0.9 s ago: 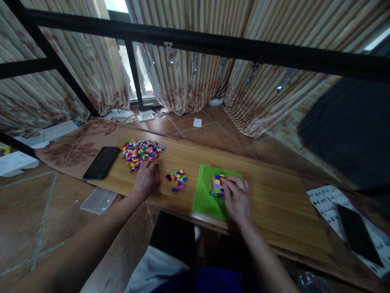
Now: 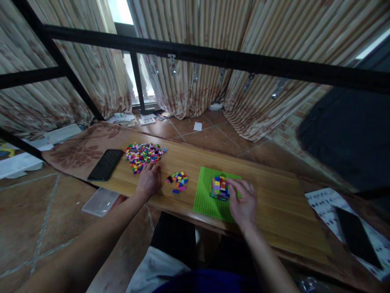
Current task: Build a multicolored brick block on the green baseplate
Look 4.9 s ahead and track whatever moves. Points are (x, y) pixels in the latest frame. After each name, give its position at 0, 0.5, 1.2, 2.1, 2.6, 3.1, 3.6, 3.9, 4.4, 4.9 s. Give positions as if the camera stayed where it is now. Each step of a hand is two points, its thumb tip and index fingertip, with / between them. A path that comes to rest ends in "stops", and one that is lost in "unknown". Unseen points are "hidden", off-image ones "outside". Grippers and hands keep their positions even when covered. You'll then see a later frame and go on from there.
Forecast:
red brick: hidden hidden hidden (210, 194) (226, 183) (223, 180) stops
right hand: (232, 185)/(225, 180) (193, 206)/(186, 201) (182, 173)/(184, 175) (212, 198)/(208, 192) (228, 181)/(227, 177) (227, 181)/(223, 179) (226, 180)/(221, 180) (226, 180)/(221, 180) (205, 200)/(198, 196) (182, 218)/(175, 217)

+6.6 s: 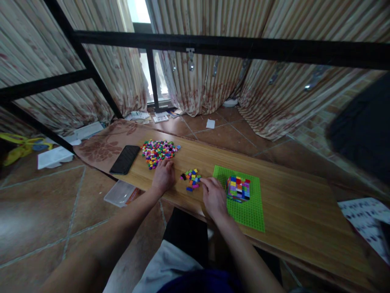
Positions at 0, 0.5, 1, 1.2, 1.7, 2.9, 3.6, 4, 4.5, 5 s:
light orange brick: hidden hidden hidden hidden (200, 180) (244, 187) (242, 184) (240, 185) stops
right hand: (204, 185)/(197, 181) (200, 182)/(196, 182) (207, 195)/(202, 191) (210, 197)/(204, 193) (202, 180)/(200, 181) (245, 191)/(241, 185) (244, 186)/(243, 182) (243, 184)/(241, 184) (247, 183)/(243, 182) (247, 181)/(244, 181)

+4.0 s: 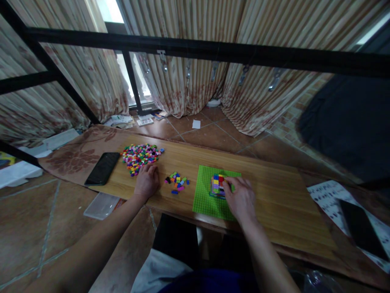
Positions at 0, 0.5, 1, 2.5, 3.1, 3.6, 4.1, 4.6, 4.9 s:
right hand: (225, 182)/(223, 181) (229, 180)/(226, 179) (228, 178)/(226, 178) (251, 176)/(248, 174) (187, 188)/(183, 186) (177, 177)/(179, 180) (179, 177)/(179, 180) (183, 174)/(182, 177) (182, 175)/(181, 178)

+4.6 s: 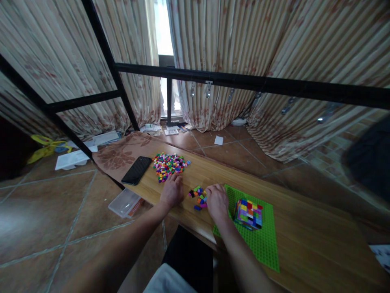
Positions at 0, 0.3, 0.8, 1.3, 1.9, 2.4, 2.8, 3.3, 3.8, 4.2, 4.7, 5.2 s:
yellow brick: hidden hidden (204, 189) (226, 206) (260, 208) (257, 207) stops
right hand: (208, 190)/(205, 193) (207, 191)/(205, 193) (206, 191)/(204, 193) (229, 208)/(223, 204) (260, 211)/(254, 210) (259, 211)/(253, 210) (259, 212)/(251, 210) (258, 210)/(251, 210) (268, 210)/(263, 206) (257, 205)/(260, 200) (256, 205)/(254, 200) (270, 208)/(263, 203)

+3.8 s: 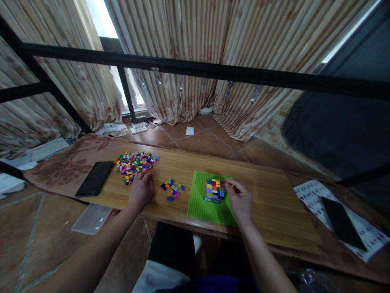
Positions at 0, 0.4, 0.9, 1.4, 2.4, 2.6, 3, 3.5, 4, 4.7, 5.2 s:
blue brick: (183, 188) (183, 188) (183, 188) (183, 188) (183, 188) (184, 189) (184, 192) (216, 205) (196, 209) (172, 192) hidden
right hand: (227, 184)/(224, 182) (220, 183)/(223, 177) (219, 182)/(218, 179) (228, 182)/(225, 179) (187, 196)/(182, 190) (185, 191)/(180, 186) (184, 194)/(180, 192) (214, 209)/(213, 201) (197, 211)/(194, 206) (173, 194)/(170, 192) (172, 190)/(168, 188)

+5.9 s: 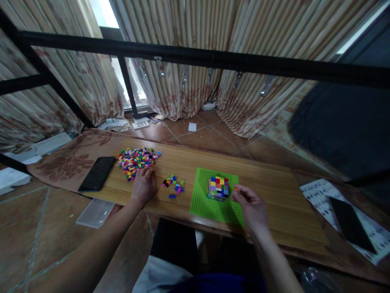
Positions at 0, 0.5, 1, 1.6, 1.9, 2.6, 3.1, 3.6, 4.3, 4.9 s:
orange brick: (236, 189) (227, 182) stops
right hand: (233, 191)/(233, 187) (232, 184)/(228, 183) (229, 183)/(224, 183) (229, 184)/(224, 183) (229, 186)/(224, 183) (230, 189)/(224, 182) (228, 181)/(227, 181) (226, 181)/(227, 177) (224, 181)/(225, 178) (223, 191)/(220, 188)

